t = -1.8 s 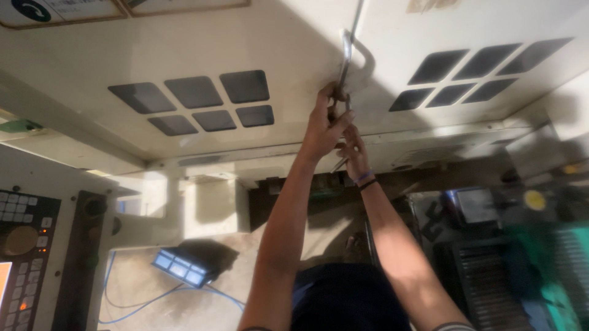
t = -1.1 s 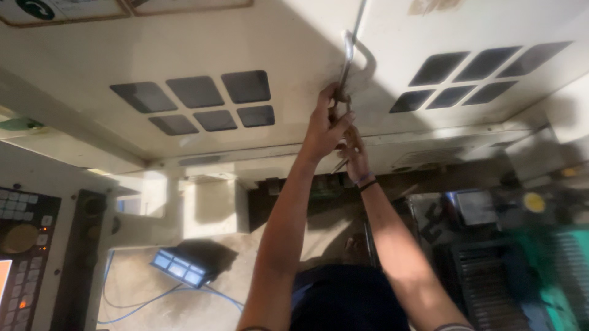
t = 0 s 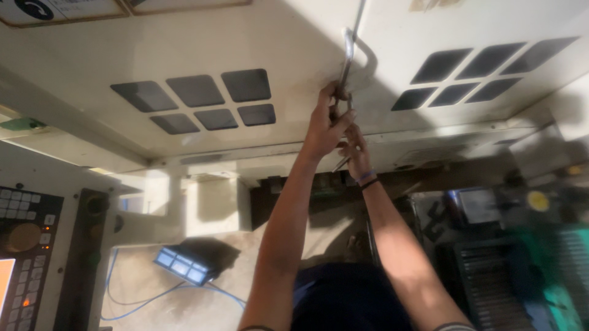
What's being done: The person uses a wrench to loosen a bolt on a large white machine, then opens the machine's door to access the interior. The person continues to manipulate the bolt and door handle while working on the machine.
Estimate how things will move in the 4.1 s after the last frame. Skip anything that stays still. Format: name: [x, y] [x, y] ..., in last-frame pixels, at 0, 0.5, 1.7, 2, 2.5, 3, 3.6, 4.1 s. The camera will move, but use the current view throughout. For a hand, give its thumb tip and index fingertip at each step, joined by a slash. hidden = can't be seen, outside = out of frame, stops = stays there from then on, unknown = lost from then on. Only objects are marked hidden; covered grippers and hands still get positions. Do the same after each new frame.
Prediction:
right hand: [343, 147]/[344, 120] [343, 148]/[346, 120] [339, 136]/[343, 113] [340, 133]/[336, 117] [344, 137]/[341, 121] stops

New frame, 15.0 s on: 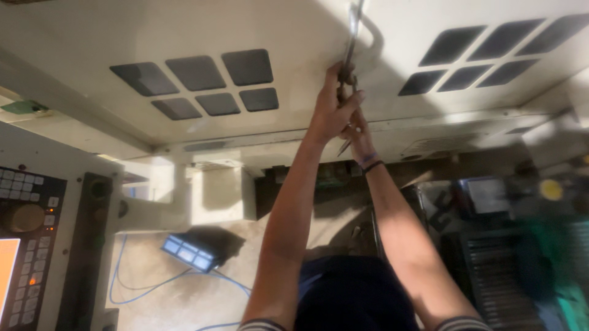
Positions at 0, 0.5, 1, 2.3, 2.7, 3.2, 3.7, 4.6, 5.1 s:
left hand: [362, 94]/[351, 67] [362, 95]/[351, 69] [361, 94]/[351, 68] [362, 94]/[349, 68] [363, 91]/[351, 66] [362, 88]/[352, 73] [360, 87]/[350, 80] stops
right hand: [344, 129]/[349, 99] [344, 130]/[350, 99] [344, 131]/[348, 98] [343, 132]/[347, 99] [346, 127]/[349, 99] [347, 120]/[346, 103] [349, 120]/[344, 111] [350, 129]/[348, 115] [349, 128]/[348, 115]

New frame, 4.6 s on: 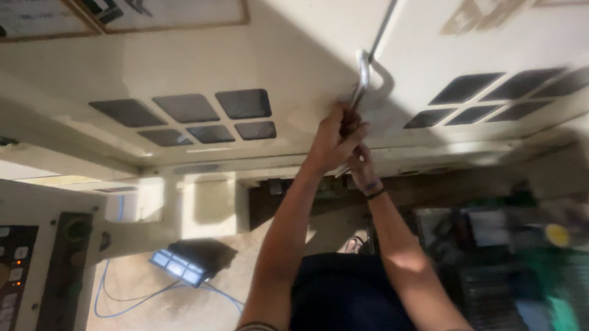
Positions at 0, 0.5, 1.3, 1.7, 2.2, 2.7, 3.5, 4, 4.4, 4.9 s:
right hand: [349, 154]/[348, 138] [348, 152]/[348, 138] [348, 148]/[350, 134] [342, 149]/[347, 128] stops

